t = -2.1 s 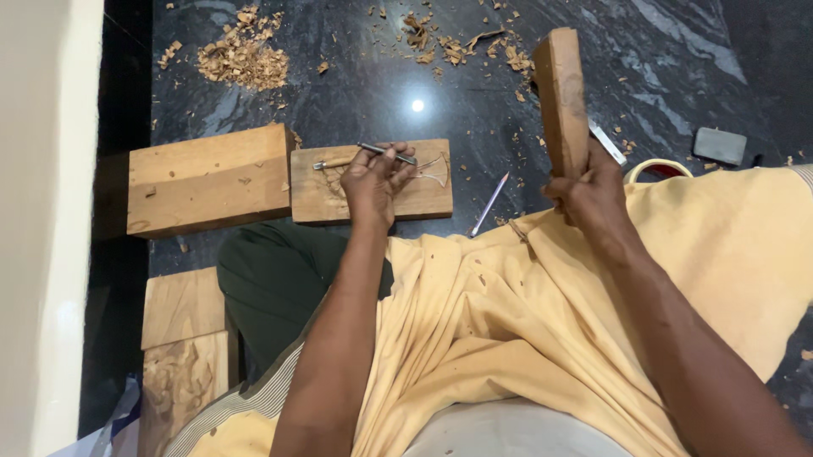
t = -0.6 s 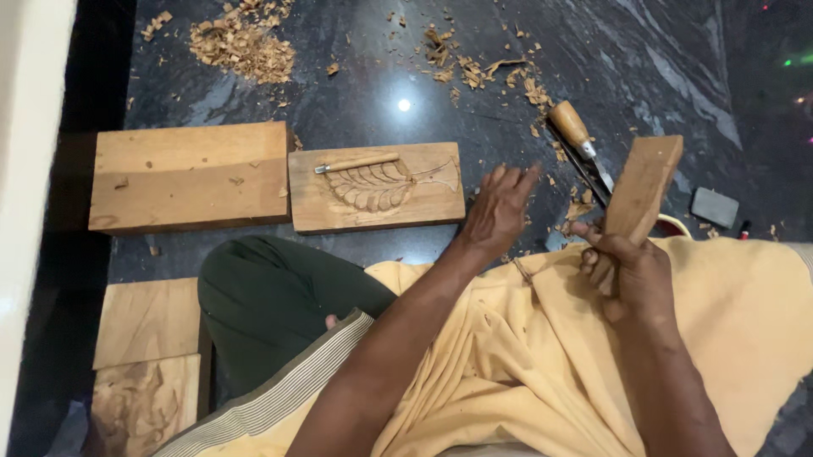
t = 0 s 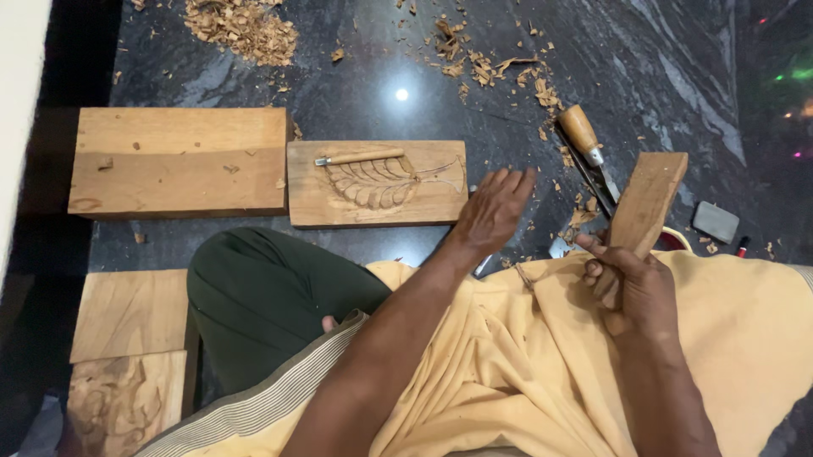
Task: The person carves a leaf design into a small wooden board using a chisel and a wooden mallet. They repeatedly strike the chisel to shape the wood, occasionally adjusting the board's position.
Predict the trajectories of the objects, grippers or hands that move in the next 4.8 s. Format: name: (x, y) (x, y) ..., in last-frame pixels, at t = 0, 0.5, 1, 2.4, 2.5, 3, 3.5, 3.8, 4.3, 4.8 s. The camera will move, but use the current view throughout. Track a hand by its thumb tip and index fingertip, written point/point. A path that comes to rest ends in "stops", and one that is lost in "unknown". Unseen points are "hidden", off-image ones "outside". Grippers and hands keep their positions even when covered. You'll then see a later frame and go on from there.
wooden block mallet: (640, 222) (640, 214) (637, 209) (597, 210) (621, 207) (613, 207) (555, 197) (556, 197) (609, 200) (602, 194)
thin dark metal chisel: hidden hidden hidden (492, 188) (490, 188) (482, 184) (478, 182) (478, 182) (490, 182) (479, 178)
left hand: (507, 195)/(529, 172) (508, 191)/(527, 169) (512, 187)/(527, 166) (521, 199)/(541, 186) (518, 196)/(541, 183) (514, 184)/(527, 183) (513, 179)/(528, 167) (515, 180)/(528, 168) (528, 184)/(546, 166) (509, 179)/(526, 162)
right hand: (606, 251)/(600, 236) (602, 249)/(600, 234) (596, 247)/(598, 239) (555, 249)/(572, 231) (570, 246)/(588, 229) (570, 247)/(583, 236) (545, 250)/(560, 212) (543, 253)/(556, 212) (562, 241)/(583, 217) (559, 237)/(576, 220)

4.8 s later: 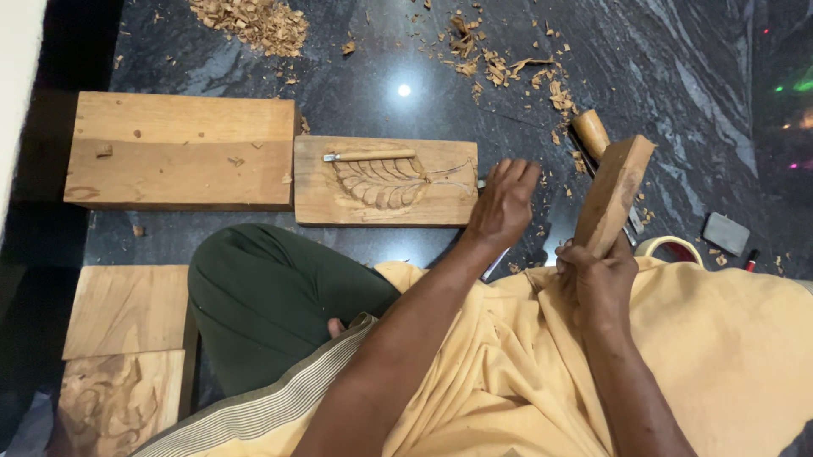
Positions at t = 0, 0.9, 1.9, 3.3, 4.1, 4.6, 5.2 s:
wooden block mallet: (610, 207) (609, 209) (598, 211) (592, 213) (585, 215) (568, 212) (562, 203)
left hand: (515, 187)/(534, 171) (533, 198)/(557, 173) (517, 188)/(532, 183) (538, 197)/(555, 182) (517, 184)/(529, 179) (523, 185)/(533, 172) (524, 180)/(538, 167)
right hand: (565, 248)/(582, 232) (560, 251)/(579, 229) (559, 254)/(576, 235) (558, 252)/(573, 233) (554, 254)/(568, 235) (546, 258)/(557, 231) (532, 253)/(547, 219)

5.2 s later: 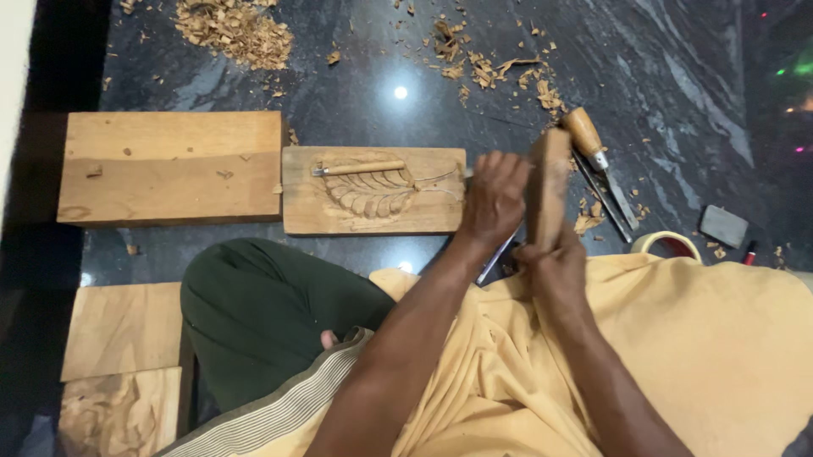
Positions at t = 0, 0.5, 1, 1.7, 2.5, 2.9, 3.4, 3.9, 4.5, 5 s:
wooden block mallet: (547, 198) (571, 207) (563, 206) (549, 189) (566, 179) (600, 185) (595, 177) (568, 176) (590, 194) (591, 209)
thin dark metal chisel: (475, 179) (477, 177) (470, 174) (468, 173) (468, 172) (489, 174) (470, 171) (467, 169) (337, 120) (420, 155)
left hand: (509, 177)/(523, 163) (518, 183)/(529, 172) (506, 175)/(516, 174) (504, 169)/(515, 165) (507, 166)/(518, 152) (526, 183)/(540, 177) (512, 165)/(520, 152) (505, 164)/(515, 155) (351, 112)/(358, 108) (428, 157)/(429, 161)
right hand: (521, 250)/(534, 215) (541, 244)/(552, 228) (536, 247)/(550, 226) (534, 238)/(549, 199) (540, 226)/(561, 189) (560, 218)/(576, 206) (555, 218)/(573, 196) (540, 226)/(549, 195) (562, 254)/(582, 206) (562, 268)/(574, 231)

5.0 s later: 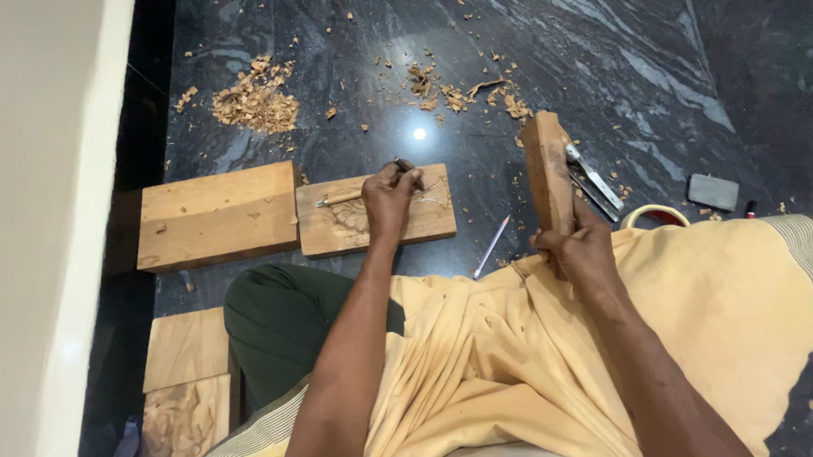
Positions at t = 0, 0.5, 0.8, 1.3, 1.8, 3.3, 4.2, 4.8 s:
wooden block mallet: (550, 183) (545, 187) (541, 169) (567, 111) (534, 106) (460, 151) (559, 108) (568, 113)
thin dark metal chisel: (409, 171) (423, 171) (425, 172) (422, 175) (431, 173) (435, 172) (439, 174) (430, 176)
left hand: (416, 172)/(418, 175) (429, 167)/(427, 167) (434, 171)/(430, 176) (427, 172)/(428, 175) (440, 175)/(440, 174) (439, 178)/(443, 168) (445, 177)/(439, 181) (437, 173)/(438, 175)
right hand: (536, 238)/(543, 205) (533, 243)/(541, 203) (534, 230)/(555, 168) (535, 180)/(569, 126) (515, 162)/(556, 83) (503, 204)/(492, 138) (539, 151)/(586, 84) (544, 167)/(595, 98)

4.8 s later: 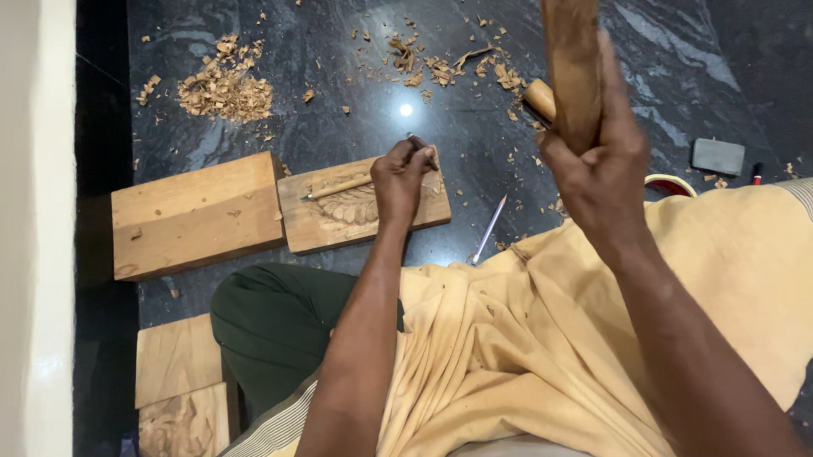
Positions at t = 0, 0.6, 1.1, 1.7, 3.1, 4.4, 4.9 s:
wooden block mallet: (574, 70) (562, 78) (475, 134) (578, 83) (512, 133) (562, 210) (571, 205)
thin dark metal chisel: (423, 152) (416, 150) (440, 155) (436, 153) (423, 151) (337, 184) (367, 180)
left hand: (430, 148)/(431, 150) (422, 147)/(425, 149) (442, 162)/(440, 151) (441, 160)/(440, 159) (427, 149)/(431, 144) (342, 176)/(349, 174) (381, 179)/(382, 173)
right hand: (548, 135)/(606, 49) (541, 150)/(591, 65) (512, 200)/(516, 123) (547, 147)/(603, 61) (532, 203)/(548, 136) (553, 253)/(552, 241) (558, 232)/(556, 237)

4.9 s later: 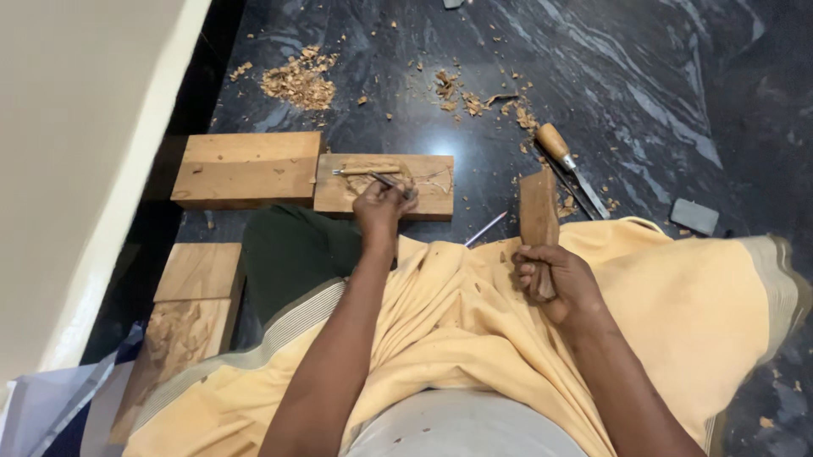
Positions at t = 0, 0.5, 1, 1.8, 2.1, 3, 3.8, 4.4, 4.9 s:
wooden block mallet: (539, 228) (526, 223) (539, 214) (467, 148) (460, 153) (485, 187) (493, 156) (539, 165) (528, 174)
thin dark metal chisel: (389, 183) (423, 162) (431, 164) (440, 168) (443, 172) (374, 140) (374, 163) (391, 141) (411, 145)
small carving knife with slim wooden handle: (367, 170) (367, 170) (367, 170) (367, 170) (367, 170) (379, 169) (366, 185) (356, 198) (356, 198)
left hand: (400, 185)/(402, 181) (432, 168)/(434, 167) (440, 173)/(438, 171) (447, 176)/(441, 174) (450, 178)/(443, 172) (373, 143)/(372, 140) (363, 172)/(368, 168) (404, 142)/(405, 136) (421, 154)/(417, 150)
right hand: (526, 247)/(524, 253) (516, 249)/(517, 247) (522, 246)/(525, 244) (509, 177)/(492, 138) (507, 187)/(488, 141) (464, 210)/(460, 214) (471, 180)/(471, 181) (523, 202)/(528, 193) (512, 209)/(517, 199)

